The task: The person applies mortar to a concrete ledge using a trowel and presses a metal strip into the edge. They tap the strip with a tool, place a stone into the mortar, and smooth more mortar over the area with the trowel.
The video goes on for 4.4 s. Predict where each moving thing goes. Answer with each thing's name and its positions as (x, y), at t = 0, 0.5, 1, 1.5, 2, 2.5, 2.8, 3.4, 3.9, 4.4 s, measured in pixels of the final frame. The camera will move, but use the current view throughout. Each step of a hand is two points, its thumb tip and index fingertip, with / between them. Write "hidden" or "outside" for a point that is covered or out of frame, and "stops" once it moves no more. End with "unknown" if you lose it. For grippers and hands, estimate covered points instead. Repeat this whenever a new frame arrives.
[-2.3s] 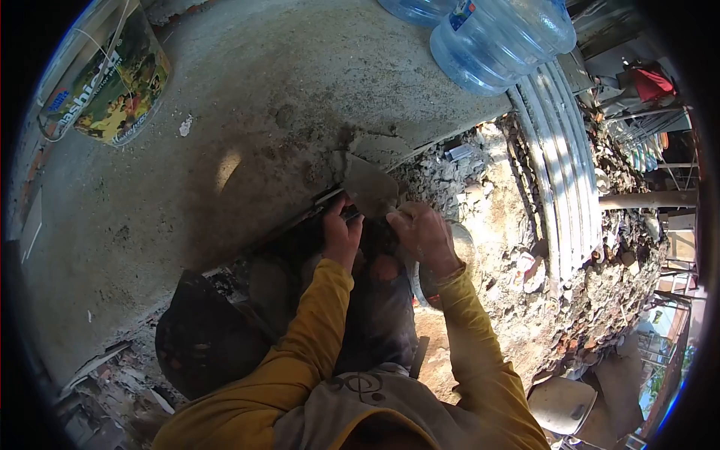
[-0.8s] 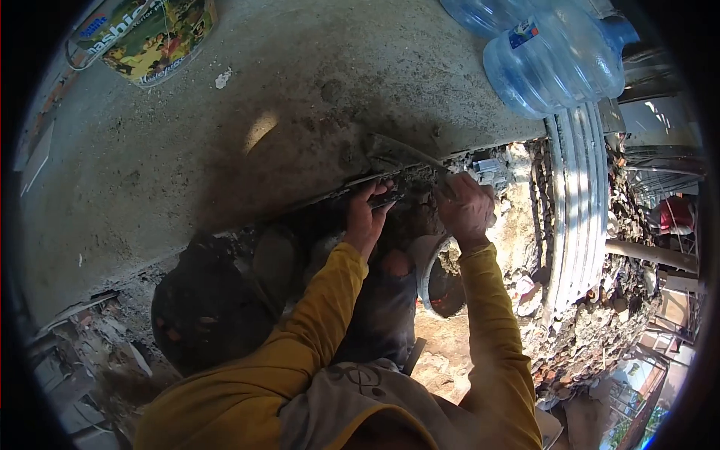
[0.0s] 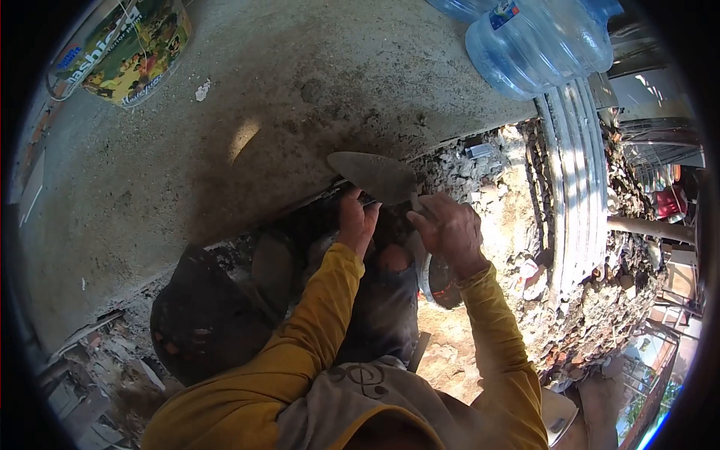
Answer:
pointed trowel with wooden handle: (388, 181) (428, 158) (455, 148) (414, 147) (344, 173) (499, 204) (501, 229) (507, 224) (508, 232) (528, 255)
rectangular steel finishing trowel: (360, 195) (369, 185) (371, 184) (374, 183) (379, 180) (374, 183) (377, 183) (381, 180) (404, 173) (444, 165)
left hand: (364, 177)/(363, 176) (363, 179)/(365, 176) (362, 178)/(363, 174) (362, 176)/(363, 173) (361, 184)/(365, 180) (358, 180)/(360, 179) (362, 179)/(363, 180) (368, 177)/(369, 178) (388, 168)/(389, 167) (425, 164)/(426, 165)
right hand: (413, 218)/(421, 203) (433, 182)/(435, 198) (459, 170)/(462, 177) (426, 175)/(436, 179) (370, 202)/(383, 203) (501, 224)/(492, 239) (498, 254)/(485, 264) (505, 249)/(494, 260) (505, 256)/(497, 268) (522, 280)/(508, 291)

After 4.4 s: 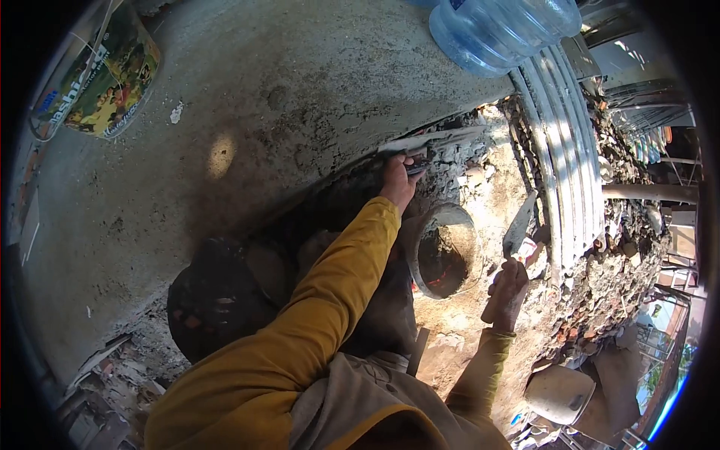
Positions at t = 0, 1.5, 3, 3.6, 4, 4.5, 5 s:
pointed trowel with wooden handle: (518, 233) (359, 201) (405, 216) (405, 173) (401, 143) (371, 158) (325, 179)
rectangular steel finishing trowel: (420, 152) (124, 180) (144, 174) stops
left hand: (403, 154)/(404, 155) (157, 190)/(150, 175) (265, 209)/(263, 167) stops
right hand: (514, 259)/(501, 272) (349, 216)/(338, 224) (393, 238)/(384, 247) (401, 208)/(410, 209) (411, 167)/(419, 162) (384, 185)/(388, 188) (342, 215)/(349, 213)

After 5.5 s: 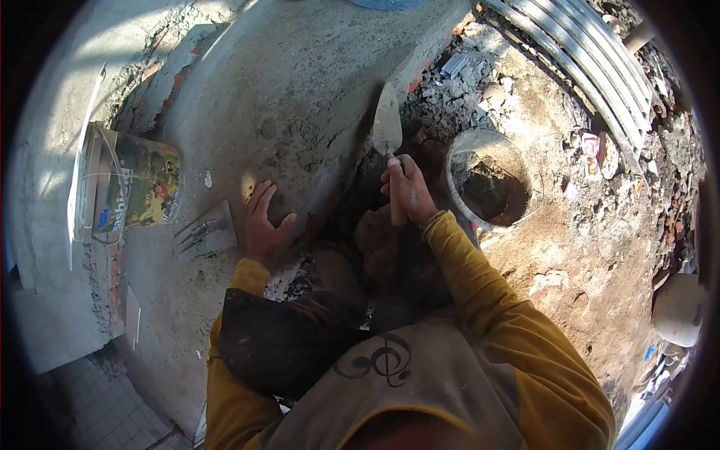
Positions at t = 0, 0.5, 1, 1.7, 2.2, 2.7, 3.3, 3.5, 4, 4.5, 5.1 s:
pointed trowel with wooden handle: (387, 133) (350, 146) (361, 158) (356, 141) (342, 173) (330, 172) (314, 198) (331, 172) (360, 142) (507, 181) (498, 190)
right hand: (391, 159)/(389, 170) (339, 177)/(339, 174) (347, 183)/(344, 186) (343, 167)/(340, 174) (329, 206)/(333, 210) (315, 207)/(321, 208) (308, 238)/(317, 235) (317, 212)/(325, 210) (357, 190)/(368, 188) (531, 199)/(540, 193) (516, 209)/(525, 200)

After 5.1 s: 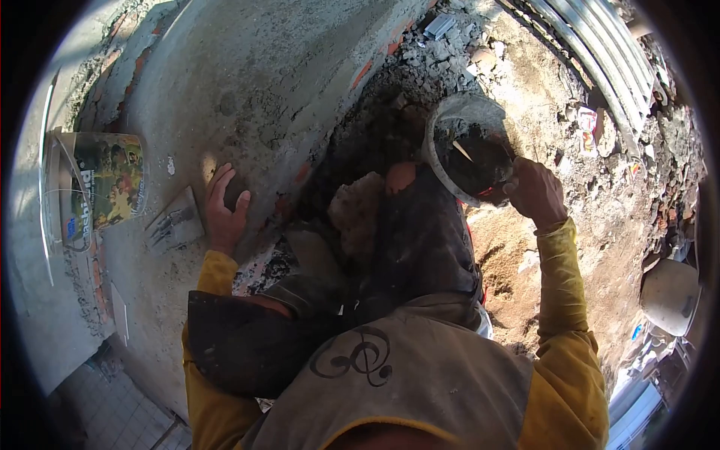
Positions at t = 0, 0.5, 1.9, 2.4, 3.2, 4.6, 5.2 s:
pointed trowel with wooden handle: (489, 164) (492, 138) (330, 145) (329, 142) (330, 135) (503, 143) (372, 146)
right hand: (509, 186)/(520, 177) (493, 183)/(494, 196) (320, 166)/(313, 179) (314, 161)/(309, 176) (312, 157)/(316, 169) (501, 187)/(513, 192) (359, 164)/(360, 175)

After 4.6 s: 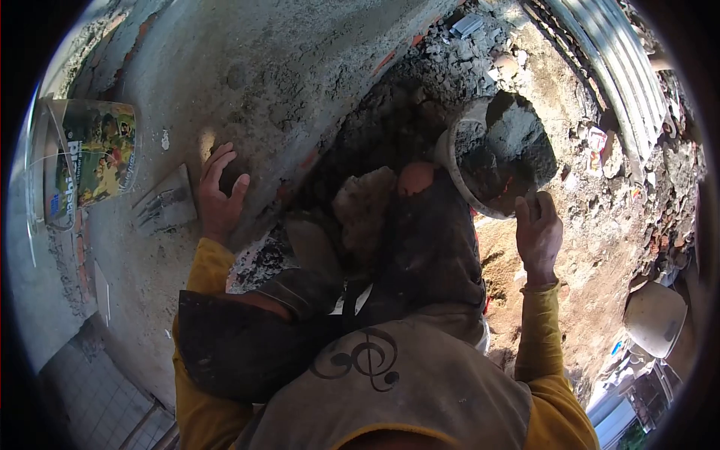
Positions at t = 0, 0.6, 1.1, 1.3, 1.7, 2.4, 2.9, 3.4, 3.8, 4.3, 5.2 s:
pointed trowel with wooden handle: (526, 155) (392, 140) (394, 124) (391, 117) (380, 117) (547, 152) (395, 155) (376, 118) (381, 115) (370, 124) (374, 94)
right hand: (519, 200)/(529, 206) (376, 157)/(375, 168) (358, 148)/(371, 148) (356, 143)/(369, 140) (349, 134)/(356, 136) (518, 203)/(537, 192) (385, 186)/(389, 192) (365, 174)/(376, 160) (376, 175)/(387, 153) (371, 190)/(379, 166) (376, 163)/(390, 133)

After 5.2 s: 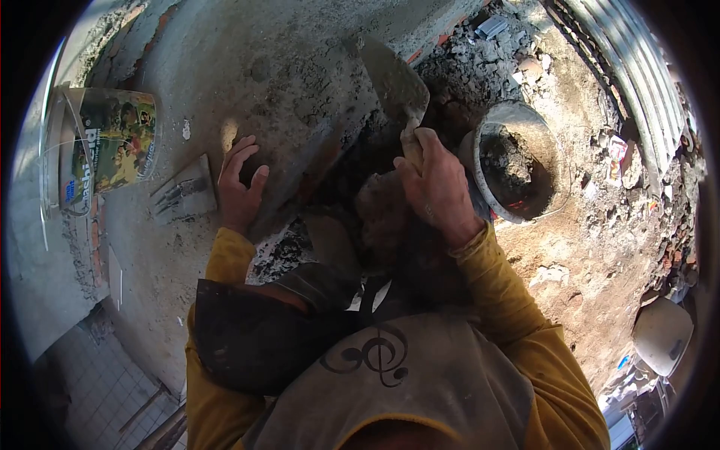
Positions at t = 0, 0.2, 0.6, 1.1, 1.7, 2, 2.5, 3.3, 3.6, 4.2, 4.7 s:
pointed trowel with wooden handle: (402, 92) (452, 36) (473, 11) (419, 27) (333, 103) (356, 133) (554, 171) (270, 69) (284, 126) (493, 102) (599, 175)
left hand: (267, 166)/(256, 147) (266, 166)/(255, 147) (265, 166)/(254, 148) (265, 166)/(254, 147) (264, 166)/(255, 148) (251, 165)/(253, 148) stops
right hand: (402, 162)/(417, 132) (451, 87)/(457, 79) (485, 38)/(488, 39) (455, 63)/(440, 47) (365, 133)/(381, 119) (401, 157)/(410, 177) (547, 220)/(557, 208) (297, 65)/(323, 63) (317, 118)/(348, 118) (516, 166)/(521, 149) (580, 209)/(580, 218)

